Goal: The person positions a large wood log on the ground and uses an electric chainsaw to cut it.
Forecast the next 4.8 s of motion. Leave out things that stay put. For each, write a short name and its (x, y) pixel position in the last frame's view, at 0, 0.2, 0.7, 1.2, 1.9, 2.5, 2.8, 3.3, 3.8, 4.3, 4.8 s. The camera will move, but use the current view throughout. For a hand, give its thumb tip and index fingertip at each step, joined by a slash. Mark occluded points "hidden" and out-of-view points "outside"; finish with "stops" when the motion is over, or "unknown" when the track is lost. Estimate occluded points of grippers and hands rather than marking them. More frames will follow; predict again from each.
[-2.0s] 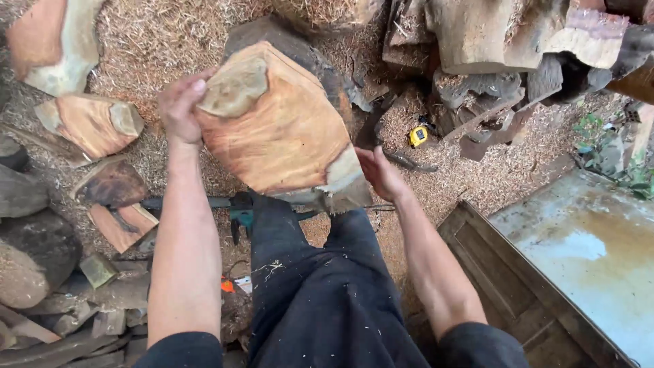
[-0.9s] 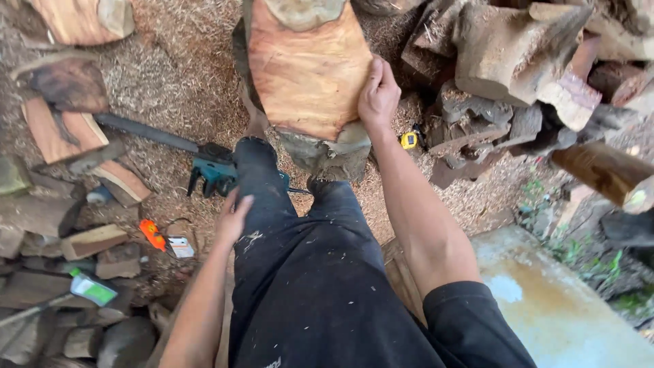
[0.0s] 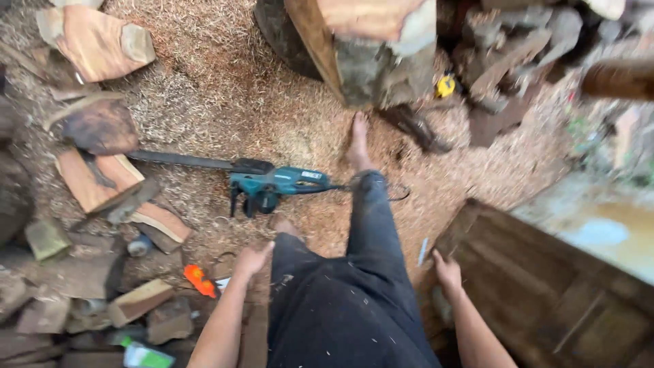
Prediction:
teal electric chainsaw: (252, 180) (252, 180) (253, 180) (265, 191) (375, 171) (375, 153) (373, 153) (376, 152) (376, 149) (379, 149) (385, 149)
left hand: (277, 240)/(262, 246) (234, 229)/(228, 250) (238, 184)/(244, 189) (263, 196)/(261, 202) (368, 193)/(353, 163) (372, 176)/(357, 148) (371, 177)/(356, 151) (377, 175)/(355, 149) (380, 174)/(359, 154) (378, 172)/(354, 149) (391, 168)/(357, 148)
right hand: (429, 245)/(435, 252) (399, 314)/(379, 324) unknown

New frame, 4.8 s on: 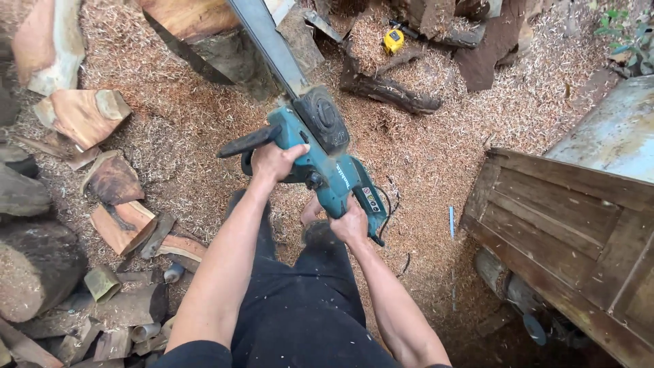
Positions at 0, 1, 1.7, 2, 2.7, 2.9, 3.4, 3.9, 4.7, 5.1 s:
right hand: (329, 213)/(341, 203) (325, 218)/(336, 212) (325, 213)/(335, 206) (326, 209)/(335, 203) (325, 215)/(335, 208) (326, 217)/(335, 210) (325, 219)/(336, 212) (322, 219)/(334, 213) stops

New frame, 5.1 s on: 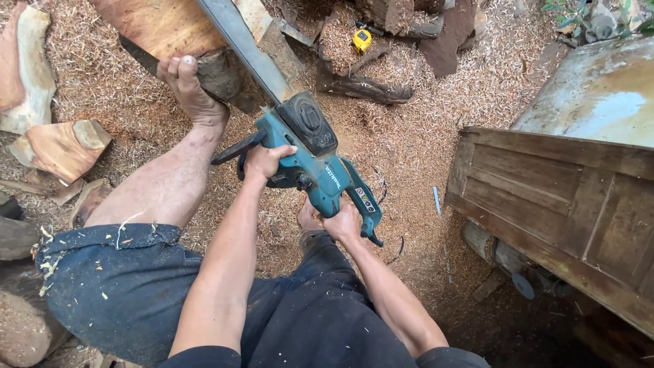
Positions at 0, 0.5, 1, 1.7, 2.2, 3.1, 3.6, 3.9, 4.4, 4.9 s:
left hand: (302, 152)/(275, 145) (302, 149)/(275, 143) (301, 153)/(275, 149) (298, 153)/(275, 150) (296, 151)/(272, 146) (294, 149)/(275, 148) (298, 148)/(274, 147) (301, 146)/(278, 141) (304, 151)/(285, 145) (311, 148)/(288, 142)
right hand: (320, 216)/(331, 210) (319, 218)/(330, 210) (316, 220)/(329, 210) (315, 221)/(327, 213) (313, 223)/(325, 214) (313, 225)/(324, 216) (307, 222)/(328, 208) (321, 216)/(329, 205) (333, 210)/(337, 194) (326, 213)/(334, 193)

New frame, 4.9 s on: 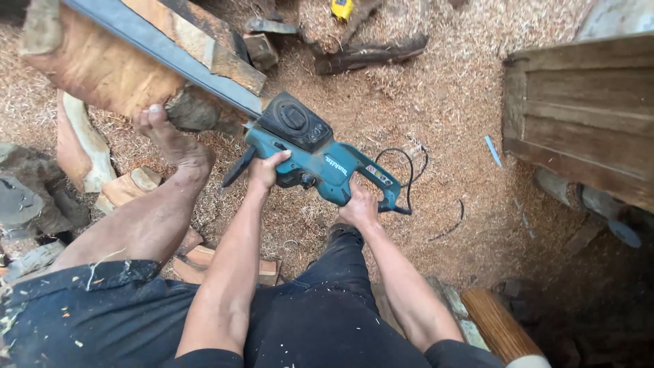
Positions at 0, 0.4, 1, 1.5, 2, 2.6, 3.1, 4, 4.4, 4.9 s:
teal electric chainsaw: (289, 133) (288, 134) (287, 135) (289, 134) (291, 131) (295, 126) (300, 120) (303, 122) (295, 125) (297, 127)
left hand: (300, 153)/(282, 150) (292, 155)/(280, 156) (289, 153)/(277, 155) (292, 154)/(277, 153) (297, 152)/(282, 150) (304, 147)/(288, 145) (310, 145)/(297, 141) (306, 150)/(293, 144) (305, 145)/(288, 143) (299, 149)/(282, 150)
right hand: (344, 208)/(350, 184) (339, 210)/(347, 197) (335, 213)/(350, 192) (337, 211)/(355, 187) (342, 201)/(350, 184) (345, 184)/(353, 172) (351, 169)/(355, 157) (345, 180)/(350, 166) (337, 196)/(348, 181) (339, 199)/(350, 184)

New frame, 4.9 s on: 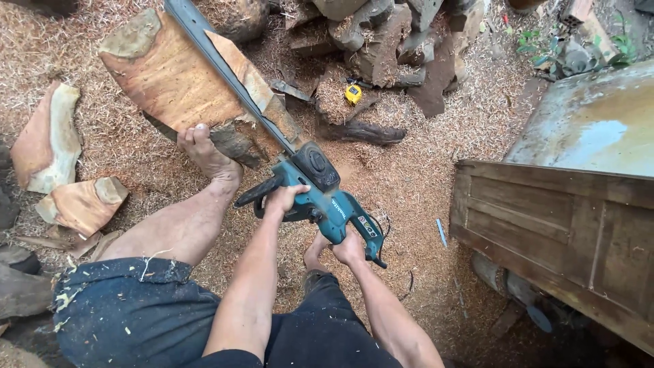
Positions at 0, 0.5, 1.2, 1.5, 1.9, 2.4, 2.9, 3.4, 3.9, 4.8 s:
teal electric chainsaw: (309, 176) (307, 177) (305, 171) (317, 178) (346, 221) (336, 232) (272, 220) (234, 171) (223, 164) (217, 171)
left hand: (319, 193)/(294, 192) (318, 196)/(292, 195) (317, 194)/(297, 190) (332, 191)/(305, 193) (363, 244)/(353, 253) (365, 271)/(351, 274) (300, 262)/(292, 263) (274, 183)/(269, 192) (269, 177)/(265, 188) (261, 180)/(258, 191)
right hand: (327, 247)/(337, 235) (322, 249)/(338, 227) (330, 234)/(337, 220) (333, 246)/(339, 234) (348, 295)/(360, 280) (359, 300)/(365, 293) (330, 279)/(338, 274) (294, 245)/(302, 235) (283, 239)/(301, 210) (276, 244)/(278, 236)

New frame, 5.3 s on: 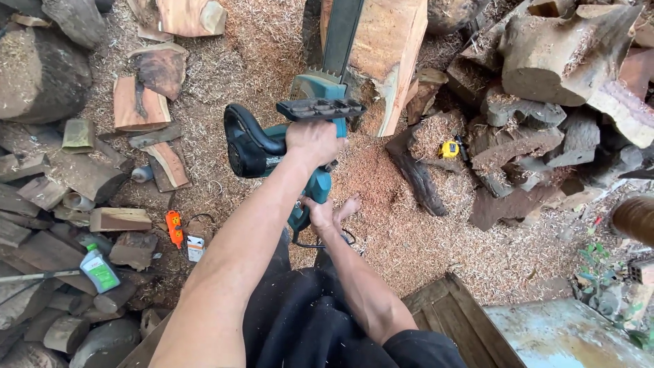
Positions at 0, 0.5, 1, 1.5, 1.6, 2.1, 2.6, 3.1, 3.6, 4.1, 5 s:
teal electric chainsaw: (321, 97) (320, 92) (320, 91) (318, 88) stops
left hand: (346, 141)/(326, 144) (344, 134)/(321, 135) (348, 129)/(325, 130) (351, 123)/(324, 126) (350, 125)/(324, 127) (350, 121)/(326, 124) stops
right hand: (296, 193)/(301, 195) (296, 194)/(303, 202) (297, 198)/(308, 197) (298, 199)/(306, 201) (296, 199)/(304, 200) (300, 197)/(310, 197) (305, 198)/(316, 196) (307, 202)/(318, 199) (301, 200)/(312, 197) (301, 201)/(314, 198) (307, 205)/(319, 203)

